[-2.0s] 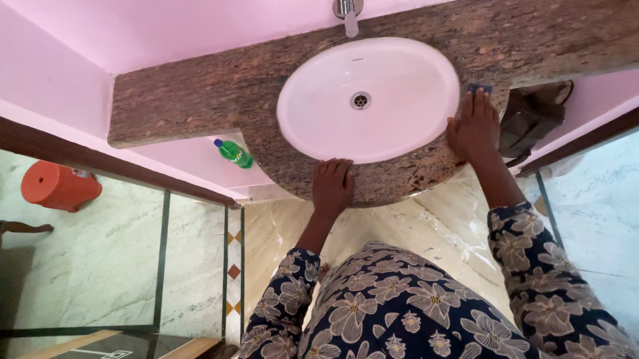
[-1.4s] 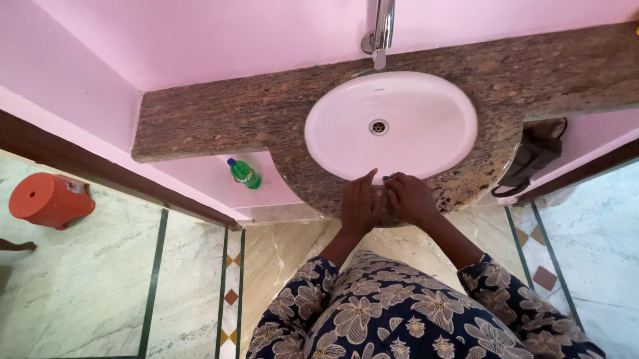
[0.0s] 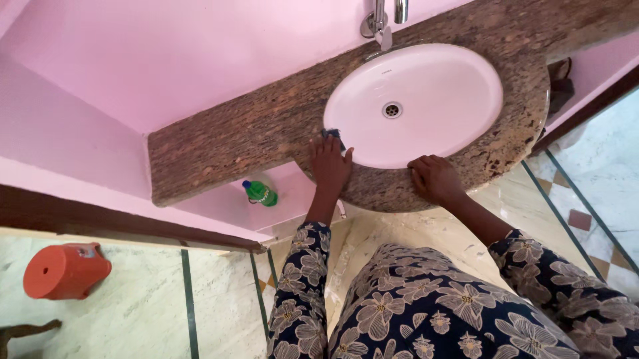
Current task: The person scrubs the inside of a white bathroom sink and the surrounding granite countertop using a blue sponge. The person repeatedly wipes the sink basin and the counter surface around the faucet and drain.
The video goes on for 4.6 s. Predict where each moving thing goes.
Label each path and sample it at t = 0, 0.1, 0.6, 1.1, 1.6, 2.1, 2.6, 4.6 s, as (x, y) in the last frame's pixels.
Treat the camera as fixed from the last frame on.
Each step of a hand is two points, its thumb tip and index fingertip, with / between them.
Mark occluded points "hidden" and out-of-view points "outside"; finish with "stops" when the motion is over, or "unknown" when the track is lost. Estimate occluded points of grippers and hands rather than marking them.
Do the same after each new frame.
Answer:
blue scrub sponge: (332, 137) (331, 128) (336, 80) (316, 69) (292, 103) (353, 168) (386, 183) hidden
left hand: (351, 148)/(335, 137) (349, 141)/(331, 127) (357, 105)/(345, 82) (346, 86)/(320, 71) (324, 120)/(298, 102) (382, 196)/(359, 170) (385, 194)/(374, 170) (511, 146)/(495, 115)
right hand: (414, 172)/(414, 167) (416, 173)/(415, 169) (417, 180)/(416, 174) (418, 179)/(414, 170) (421, 174)/(418, 168) (421, 175)/(418, 169) (388, 217)/(389, 192) unknown

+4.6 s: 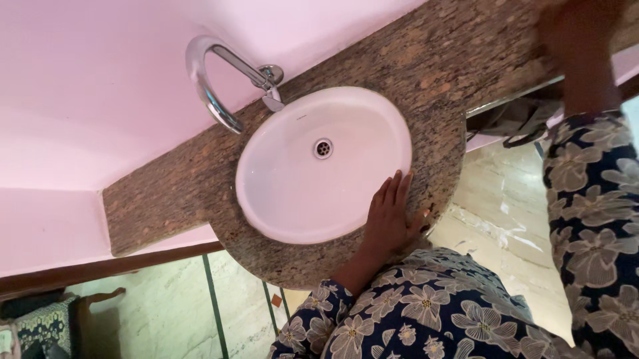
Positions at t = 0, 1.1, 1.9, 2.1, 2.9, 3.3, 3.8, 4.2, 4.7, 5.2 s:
blue scrub sponge: hidden (422, 209) hidden hidden (275, 239) (249, 224) (211, 180) (192, 196) (127, 237) (222, 157)
left hand: (423, 212)/(406, 174) (394, 254)/(384, 223) (266, 274)/(241, 260) (248, 262)/(229, 249) (306, 247)/(279, 229) (279, 225)/(253, 216) (243, 183)/(217, 171) (220, 200)/(197, 189) (155, 219)/(134, 221) (252, 163)/(226, 150)

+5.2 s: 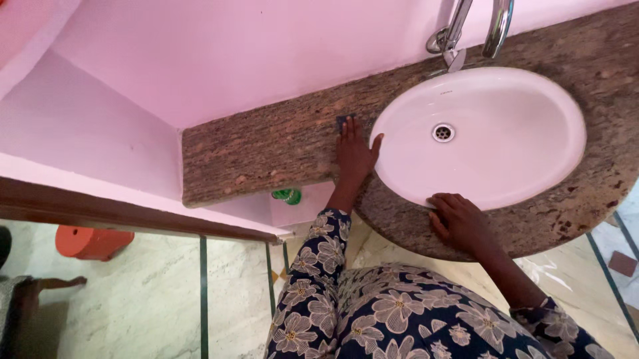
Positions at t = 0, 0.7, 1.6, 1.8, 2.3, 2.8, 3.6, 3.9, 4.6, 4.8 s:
blue scrub sponge: (345, 124) (191, 148) (367, 167) (383, 186) (559, 217) (533, 231) (493, 252) (471, 230) (483, 256) (573, 218)
left hand: (378, 136)/(349, 119) (227, 146)/(197, 141) (376, 195)/(375, 169) (384, 213)/(387, 182) (486, 233)/(487, 196) (483, 235)/(480, 206) (470, 222)/(472, 203) (455, 211)/(461, 203) (444, 207)/(437, 199) (439, 202)/(432, 196)
right hand: (432, 215)/(433, 200) (363, 195)/(370, 172) (374, 194)/(377, 168) (385, 213)/(388, 185) (553, 229)/(566, 210) (618, 156)/(622, 148) (488, 261)/(510, 240) (462, 259)/(460, 232) (504, 267)/(492, 243) (587, 240)/(581, 209)

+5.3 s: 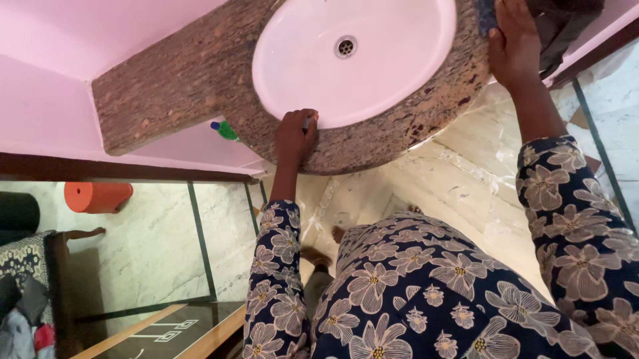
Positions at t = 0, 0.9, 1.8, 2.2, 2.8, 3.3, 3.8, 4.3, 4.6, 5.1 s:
blue scrub sponge: (487, 16) (320, 165) (388, 165) (459, 118) (402, 150) (326, 168) (314, 156) (431, 93) (444, 68) (435, 78)
left hand: (315, 117)/(314, 114) (314, 118)/(316, 110) (310, 127)/(310, 119) (312, 127)/(312, 122) (301, 127)/(302, 124) (290, 134)/(293, 126) (342, 176)/(320, 154) (449, 139)/(440, 97) (455, 106)/(455, 70) (428, 108)/(437, 83)
right hand: (495, 36)/(498, 5) (338, 176)/(324, 160) (408, 176)/(385, 166) (468, 130)/(462, 125) (404, 171)/(398, 152) (341, 178)/(326, 169) (344, 177)/(330, 156) (457, 154)/(455, 128) (523, 179)/(525, 165) (567, 283)/(574, 280)

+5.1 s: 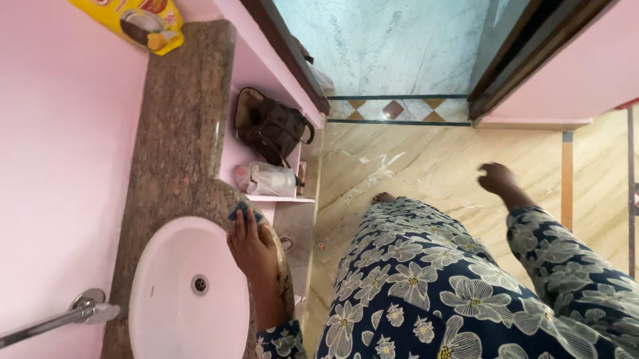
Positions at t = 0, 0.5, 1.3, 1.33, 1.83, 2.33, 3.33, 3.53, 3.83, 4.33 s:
blue scrub sponge: (245, 213) (257, 252) (265, 212) (263, 206) (253, 117) (256, 172) (263, 293) (263, 348) (235, 358) outside
left hand: (263, 227)/(250, 212) (277, 260)/(256, 250) (276, 239)/(233, 246) (275, 230)/(233, 237) (275, 188)/(240, 187) (274, 189)/(239, 186) (278, 310)/(245, 322) (269, 346)/outside (257, 343)/(236, 344) outside
right hand: (472, 175)/(473, 166) (443, 166)/(440, 157) (283, 238)/(258, 230) (280, 230)/(257, 224) (257, 124)/(239, 106) (277, 25)/(264, 14) (282, 292)/(251, 297) (276, 334)/(238, 346) (255, 350)/(218, 356) (258, 335)/(232, 343)

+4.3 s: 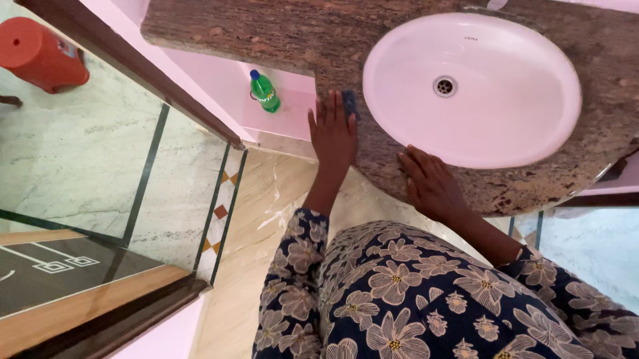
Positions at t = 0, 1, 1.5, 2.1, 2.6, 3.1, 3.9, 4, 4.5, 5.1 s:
blue scrub sponge: (345, 105) (338, 139) (381, 187) hidden hidden (494, 186) (423, 159) (435, 156) (454, 147) (443, 91)
left hand: (353, 115)/(337, 93) (344, 141)/(343, 157) (402, 201)/(369, 185) (488, 223)/(476, 186) (554, 245)/(576, 213) (499, 217)/(491, 174) (418, 146)/(412, 115) (424, 142)/(416, 114) (417, 145)/(408, 130) (413, 148)/(407, 138)
right hand: (411, 182)/(405, 153) (412, 174)/(402, 148) (412, 184)/(406, 162) (488, 198)/(484, 179) (587, 228)/(603, 204) (502, 217)/(501, 192) (431, 175)/(432, 153) (449, 170)/(450, 154) (467, 154)/(475, 152) (446, 115)/(444, 87)

